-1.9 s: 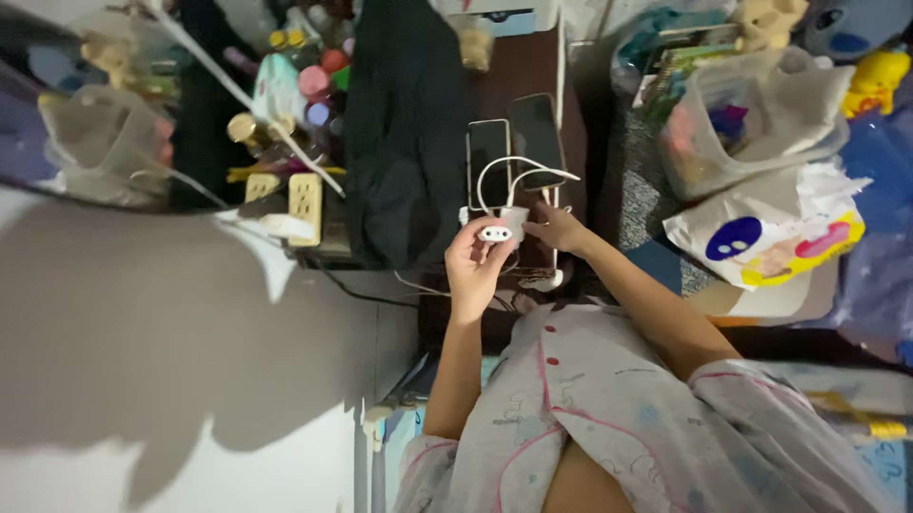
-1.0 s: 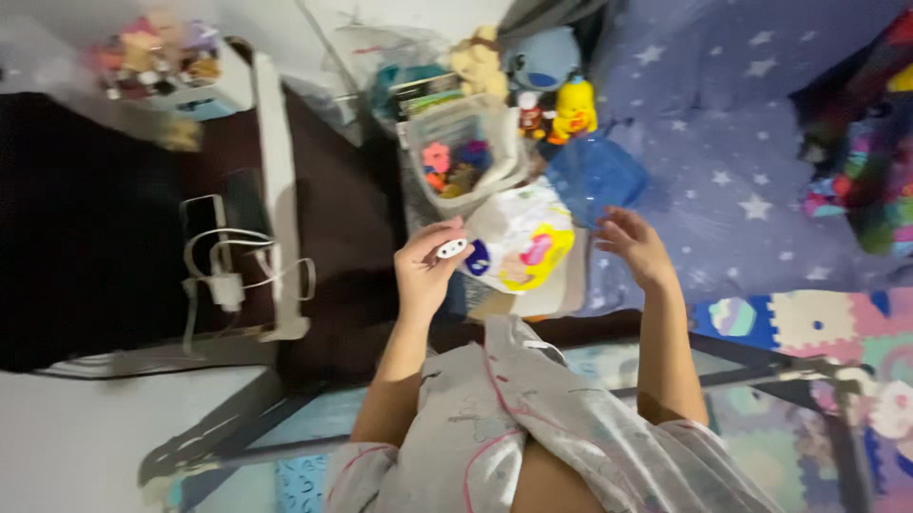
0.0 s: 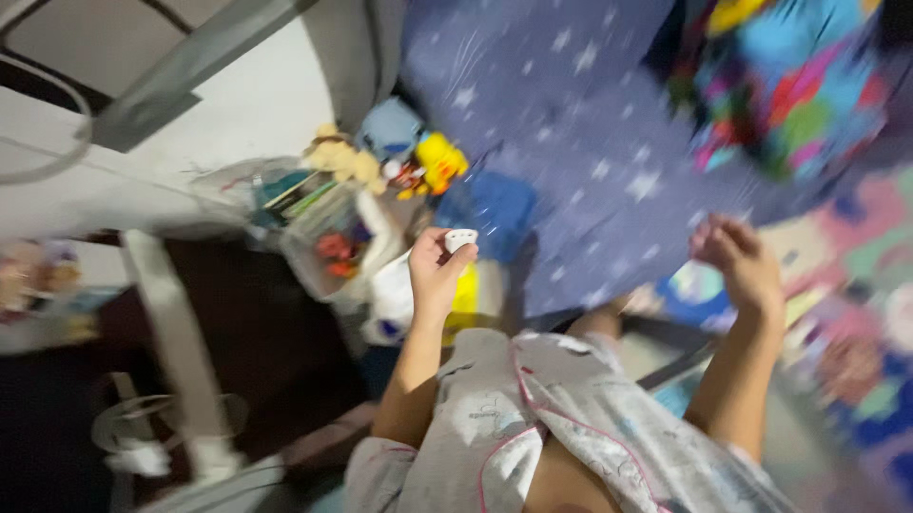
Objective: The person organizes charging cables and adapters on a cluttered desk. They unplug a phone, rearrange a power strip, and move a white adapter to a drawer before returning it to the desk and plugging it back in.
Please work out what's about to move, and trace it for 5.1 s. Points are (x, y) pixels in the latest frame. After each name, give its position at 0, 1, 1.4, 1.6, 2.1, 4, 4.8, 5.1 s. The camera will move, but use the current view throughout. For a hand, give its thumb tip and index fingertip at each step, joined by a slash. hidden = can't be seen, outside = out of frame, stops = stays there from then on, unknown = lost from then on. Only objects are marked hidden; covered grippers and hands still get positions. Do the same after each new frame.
small white oval plug adapter: (461, 239) (877, 94) outside outside outside hidden hidden hidden
left hand: (471, 246)/(457, 232) (854, 104)/(857, 81) outside outside outside outside outside outside
right hand: (716, 231)/(710, 218) outside outside outside outside unknown

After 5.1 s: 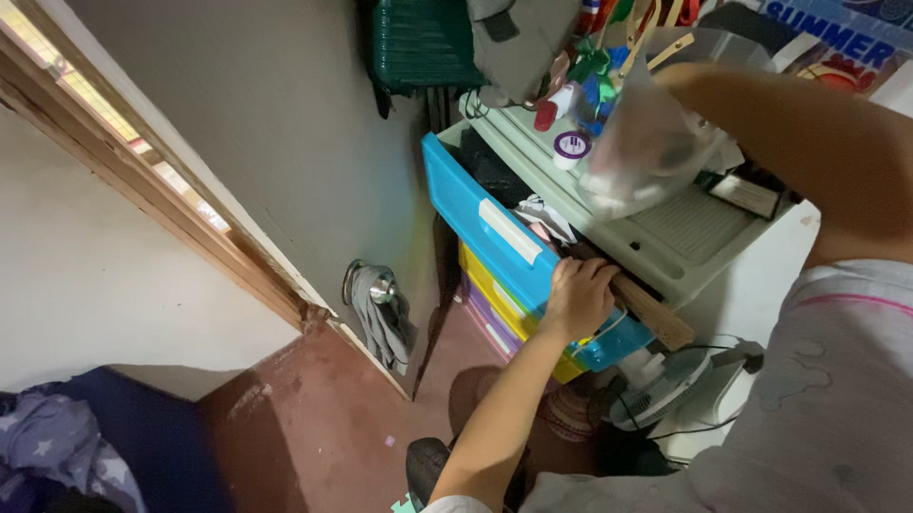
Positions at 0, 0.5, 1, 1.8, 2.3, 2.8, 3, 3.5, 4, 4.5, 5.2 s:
white cube multi-socket adapter: hidden hidden hidden hidden hidden (666, 32) (654, 66) (337, 406) outside outside outside
left hand: (609, 288)/(614, 267) (608, 289)/(614, 268) (608, 290)/(617, 270) (605, 290)/(612, 269) (606, 293)/(613, 271) (603, 290)/(611, 269) (609, 288)/(615, 261) outside outside outside outside
right hand: (619, 139)/(615, 135) (632, 108)/(631, 100) (648, 78)/(648, 66) (605, 161)/(603, 155) (611, 154)/(610, 146) (684, 54)/(686, 40) (668, 76)/(658, 42) (369, 429)/(337, 375) outside outside outside

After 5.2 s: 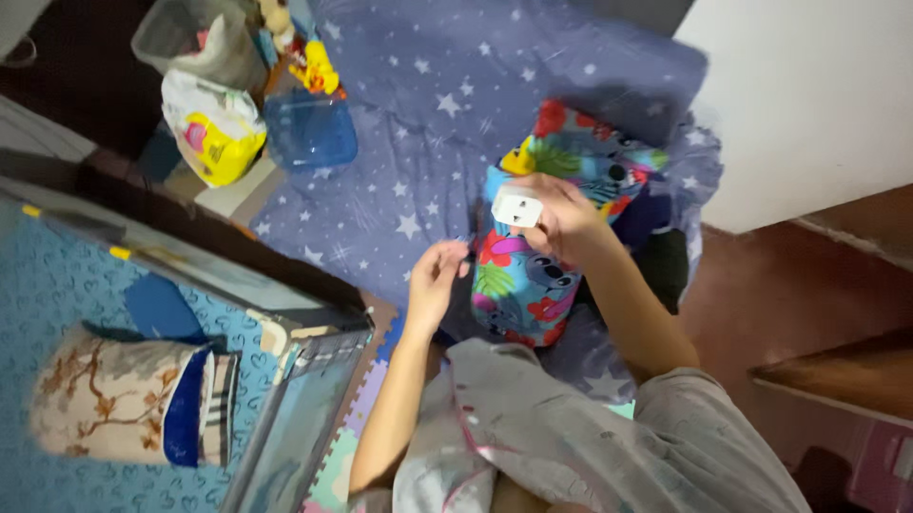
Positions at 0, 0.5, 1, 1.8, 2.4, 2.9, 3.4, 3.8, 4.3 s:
white cube multi-socket adapter: (516, 208) (369, 151) (103, 24) outside outside outside outside outside outside
left hand: (454, 255)/(463, 246) (350, 124)/(385, 127) (72, 26)/(100, 6) outside outside outside outside outside outside
right hand: (540, 180)/(509, 192) (357, 119)/(361, 129) (227, 52)/(228, 59) (137, 50)/(139, 57) (68, 13)/(74, 17) (68, 7)/(69, 11) outside outside (10, 16)/(22, 21)

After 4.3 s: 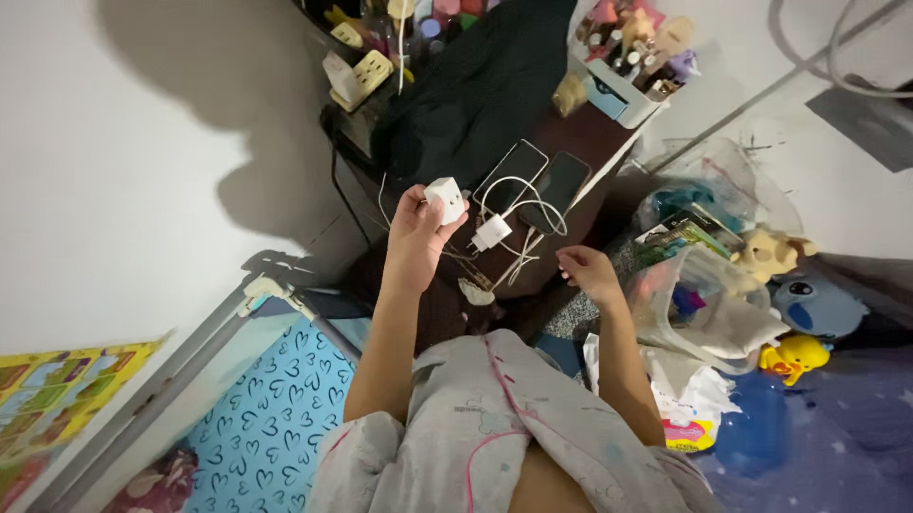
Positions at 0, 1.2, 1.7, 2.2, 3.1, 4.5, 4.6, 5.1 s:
white cube multi-socket adapter: (445, 200) (403, 185) (384, 158) (384, 155) (362, 138) (378, 155) stops
white phone charger with cable: (491, 232) (486, 222) (426, 155) (399, 148) (398, 133) (455, 143) (438, 149) (424, 164)
left hand: (435, 200)/(433, 193) (399, 189)/(403, 165) (392, 177)/(383, 138) (395, 174)/(386, 136) (374, 159)/(357, 122) (369, 160)/(389, 125) (371, 162)/(399, 126) (368, 141)/(398, 135)
right hand: (564, 256)/(560, 254) (494, 228)/(485, 212) (435, 189)/(417, 124) (420, 182)/(391, 121) (415, 166)/(403, 101) (455, 182)/(467, 112) (438, 190)/(440, 124) (451, 173)/(420, 158)

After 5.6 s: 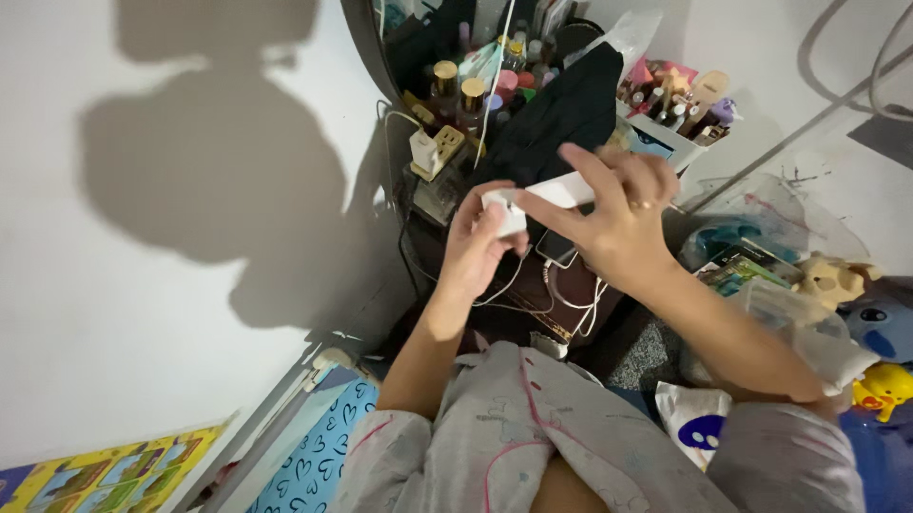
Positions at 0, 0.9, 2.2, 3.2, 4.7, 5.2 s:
white cube multi-socket adapter: (504, 212) (489, 208) (430, 152) (437, 143) (437, 143) (430, 146)
white phone charger with cable: (561, 192) (529, 180) (438, 122) (441, 114) (441, 114) (432, 121)
left hand: (490, 209)/(510, 192) (491, 212)/(495, 186) (444, 166)/(417, 140) (444, 199)/(414, 167) (438, 186)/(411, 163) (439, 150)/(419, 135)
right hand: (559, 210)/(526, 194) (531, 176)/(540, 146) (431, 119)/(435, 106) (520, 190)/(507, 172) (589, 169)/(578, 158) (433, 93)/(440, 99)

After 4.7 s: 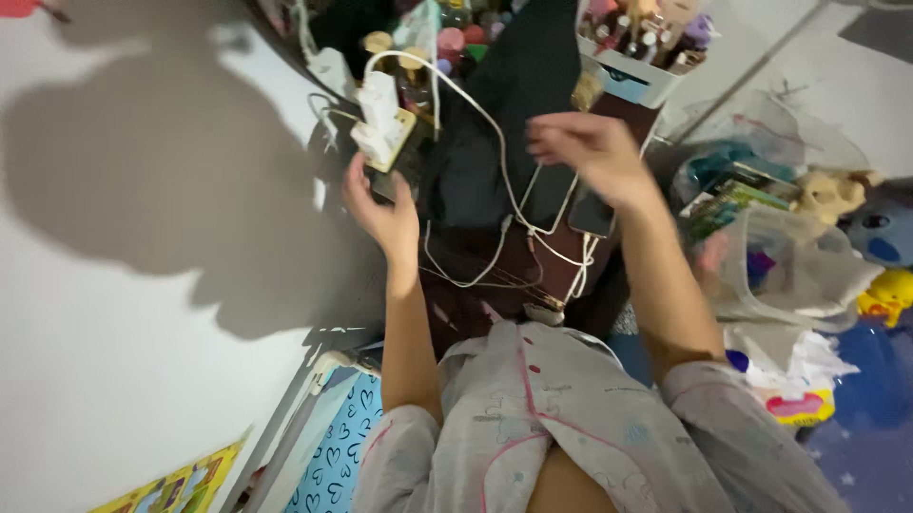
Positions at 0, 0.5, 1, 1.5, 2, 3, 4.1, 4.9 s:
white cube multi-socket adapter: (382, 130) (377, 134) (374, 136) (386, 130) (386, 130) (370, 136) (382, 130) (463, 176)
white phone charger with cable: (378, 97) (372, 107) (369, 113) (378, 111) (378, 101) (378, 105) (395, 99) (518, 144)
left hand: (395, 176)/(360, 157) (389, 136)/(364, 123) (394, 137)/(364, 120) (407, 157)/(347, 119) (405, 155)/(342, 130) (394, 156)/(345, 128) (386, 160)/(366, 129) (398, 163)/(345, 133)
right hand: (550, 134)/(537, 122) (366, 75)/(375, 80) (355, 84)/(373, 88) (375, 81)/(373, 86) (424, 90)/(412, 82) (365, 129)/(393, 69) (387, 128)/(406, 73) (512, 163)/(537, 117)

